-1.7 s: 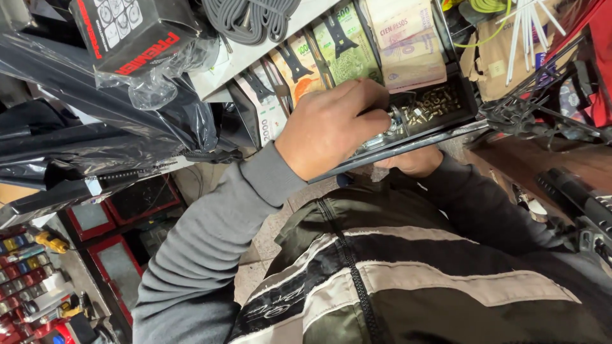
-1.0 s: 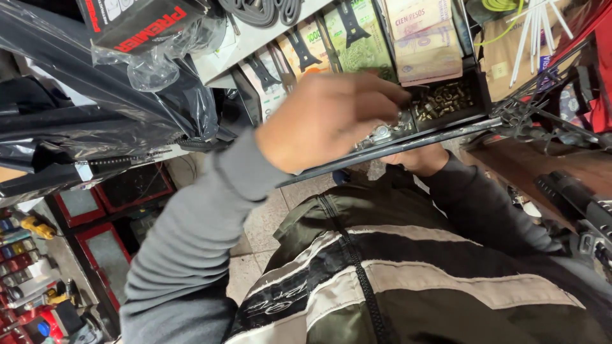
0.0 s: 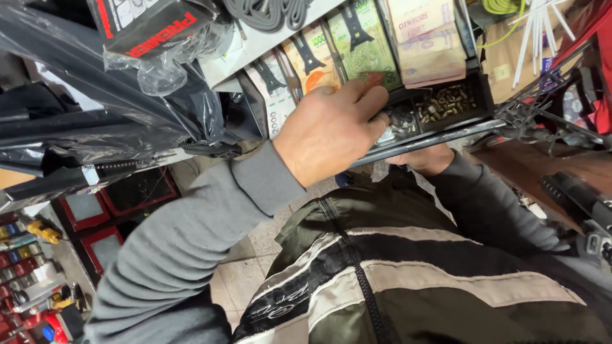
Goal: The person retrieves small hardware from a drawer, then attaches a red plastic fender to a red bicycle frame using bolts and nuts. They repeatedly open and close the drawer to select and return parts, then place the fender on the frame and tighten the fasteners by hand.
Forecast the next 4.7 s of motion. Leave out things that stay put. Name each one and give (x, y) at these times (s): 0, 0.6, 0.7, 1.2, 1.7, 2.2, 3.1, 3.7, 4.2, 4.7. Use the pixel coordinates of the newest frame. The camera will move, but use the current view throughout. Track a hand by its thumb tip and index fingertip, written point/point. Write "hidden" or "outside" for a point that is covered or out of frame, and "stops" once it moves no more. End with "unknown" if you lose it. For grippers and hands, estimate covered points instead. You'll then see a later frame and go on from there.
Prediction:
small silver bolt: hidden hidden hidden hidden hidden (319, 130) (300, 137) (272, 155) (269, 165) (273, 170)
left hand: (364, 131)/(370, 119) (378, 125)/(383, 121) (375, 126)/(381, 121) (373, 126)/(372, 123) (372, 129)/(372, 119) (307, 128)/(313, 127) (295, 145)/(299, 125) (274, 163)/(271, 152) (272, 175)/(267, 163) (274, 178)/(273, 167)
right hand: (389, 158)/(377, 136) (382, 156)/(377, 147) (382, 155)/(376, 142) (382, 155)/(377, 141) (382, 155)/(378, 134) (382, 148)/(373, 131) (402, 142)/(401, 129) (406, 152)/(403, 145) (387, 161)/(390, 146) (384, 122)/(390, 112)

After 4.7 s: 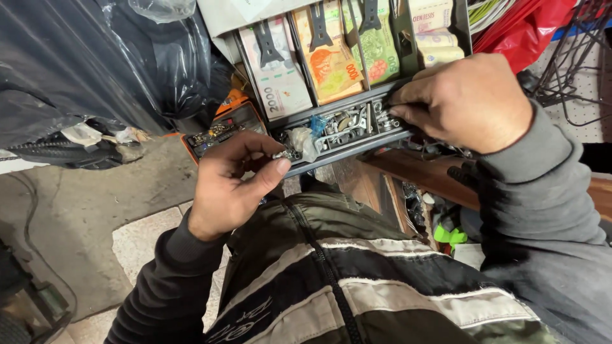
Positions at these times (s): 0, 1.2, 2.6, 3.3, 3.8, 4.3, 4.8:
small silver bolt: (280, 155) (294, 150) (292, 151) (290, 155) (300, 148) (328, 145) (340, 151)
thin bent metal rod: (340, 134) (340, 134) (334, 137) (363, 115) hidden hidden hidden
left hand: (284, 164)/(277, 152) (297, 160)/(292, 154) (297, 162)/(293, 155) (293, 166)/(290, 156) (305, 159)/(303, 145) (330, 151)/(330, 141) (340, 159)/(339, 146)
right hand: (402, 106)/(405, 97) (358, 134)/(354, 112) (369, 133)/(363, 116) (375, 126)/(371, 113) (381, 122)/(370, 104) (390, 121)/(387, 108) (373, 133)/(367, 124)

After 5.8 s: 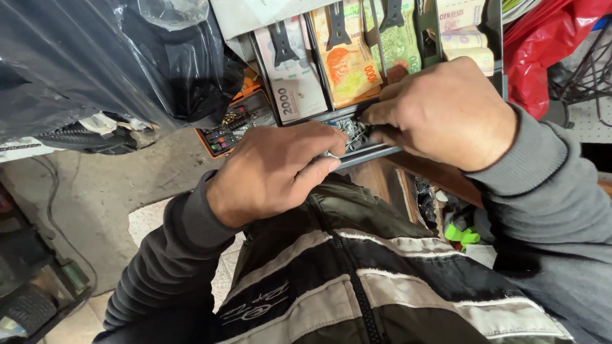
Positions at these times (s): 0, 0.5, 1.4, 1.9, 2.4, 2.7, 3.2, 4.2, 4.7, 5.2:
small silver bolt: (331, 156) hidden hidden hidden (335, 116) (331, 146) (311, 149) hidden hidden hidden
left hand: (334, 166)/(335, 148) (371, 157)/(375, 143) (337, 165)/(349, 151) (347, 156)/(357, 139) (344, 127)/(348, 112) (331, 154)/(332, 138) (313, 159)/(312, 144) unknown
right hand: (386, 138)/(370, 116) (427, 110)/(437, 97) (422, 110)/(428, 98) (423, 114)/(428, 102) (424, 112)/(429, 101) (378, 146)/(371, 134) (394, 137)/(387, 127) unknown

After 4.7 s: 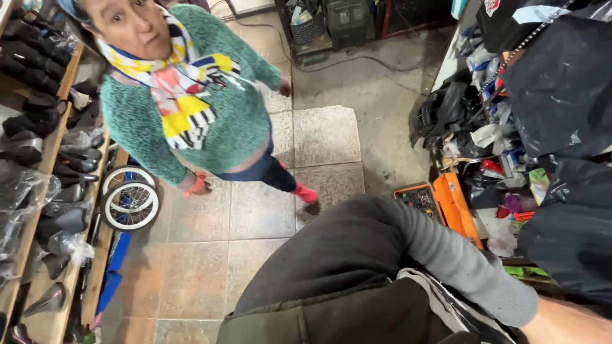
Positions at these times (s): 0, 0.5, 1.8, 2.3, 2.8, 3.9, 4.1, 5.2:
2000-peso banknotes: outside outside outside outside outside outside (570, 299) (436, 122)

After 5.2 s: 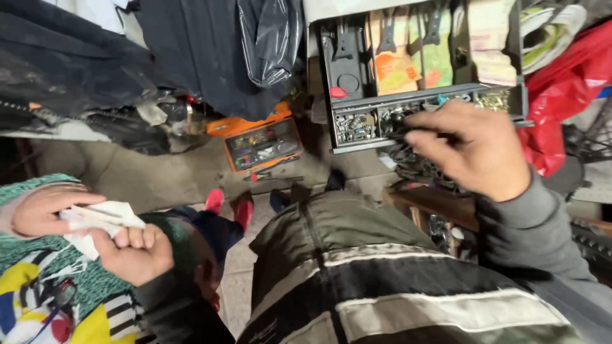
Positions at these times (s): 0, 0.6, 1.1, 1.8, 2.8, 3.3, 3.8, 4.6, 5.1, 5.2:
2000-peso banknotes: (100, 226) (117, 231) hidden hidden hidden hidden hidden hidden hidden hidden
left hand: (89, 232)/(112, 234) (204, 172)/(211, 171) (345, 126)/(346, 117) (349, 132)/(343, 136) (373, 110)/(369, 111) (338, 126)/(330, 124) (342, 126)/(342, 126) (351, 143)/(347, 138) (360, 114)/(354, 113) (363, 107)/(356, 107)
right hand: (404, 144)/(403, 125) (368, 131)/(358, 121) (373, 128)/(378, 116) (430, 98)/(434, 89) (440, 95)/(441, 91) (441, 92)/(444, 87) (439, 91)/(444, 86) (439, 92)/(442, 84) (436, 91)/(442, 89) (438, 91)/(443, 89)

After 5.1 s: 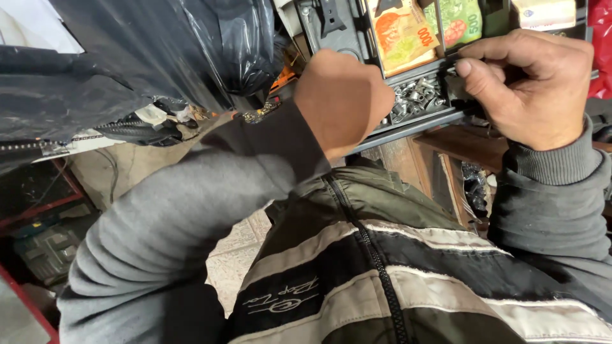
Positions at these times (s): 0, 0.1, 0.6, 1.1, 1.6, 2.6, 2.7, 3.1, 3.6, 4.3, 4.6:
small blue plastic packet: hidden hidden hidden hidden hidden (486, 71) (487, 70) (495, 65) (512, 68) (504, 56) (359, 139)
small clear plastic bag: hidden hidden hidden hidden hidden (502, 81) (502, 80) (514, 60) (364, 132) (355, 127) hidden
left hand: (366, 106)/(358, 106) (369, 96)/(359, 98) (359, 89)/(356, 87) (384, 110)/(387, 77) (361, 89)/(357, 94) (321, 148)/(301, 138) (317, 148)/(299, 140) (311, 148)/(291, 144) (344, 136)/(346, 117) (322, 139)/(323, 122) (343, 150)/(345, 135)
right hand: (463, 62)/(470, 57) (465, 61)/(471, 57) (466, 55)/(473, 52) (468, 59)/(473, 54) (464, 60)/(471, 55) (485, 97)/(508, 65) (484, 98)/(508, 66) (502, 83)/(517, 75) (385, 145)/(382, 118) (512, 66)/(522, 55) (382, 135)/(379, 123)

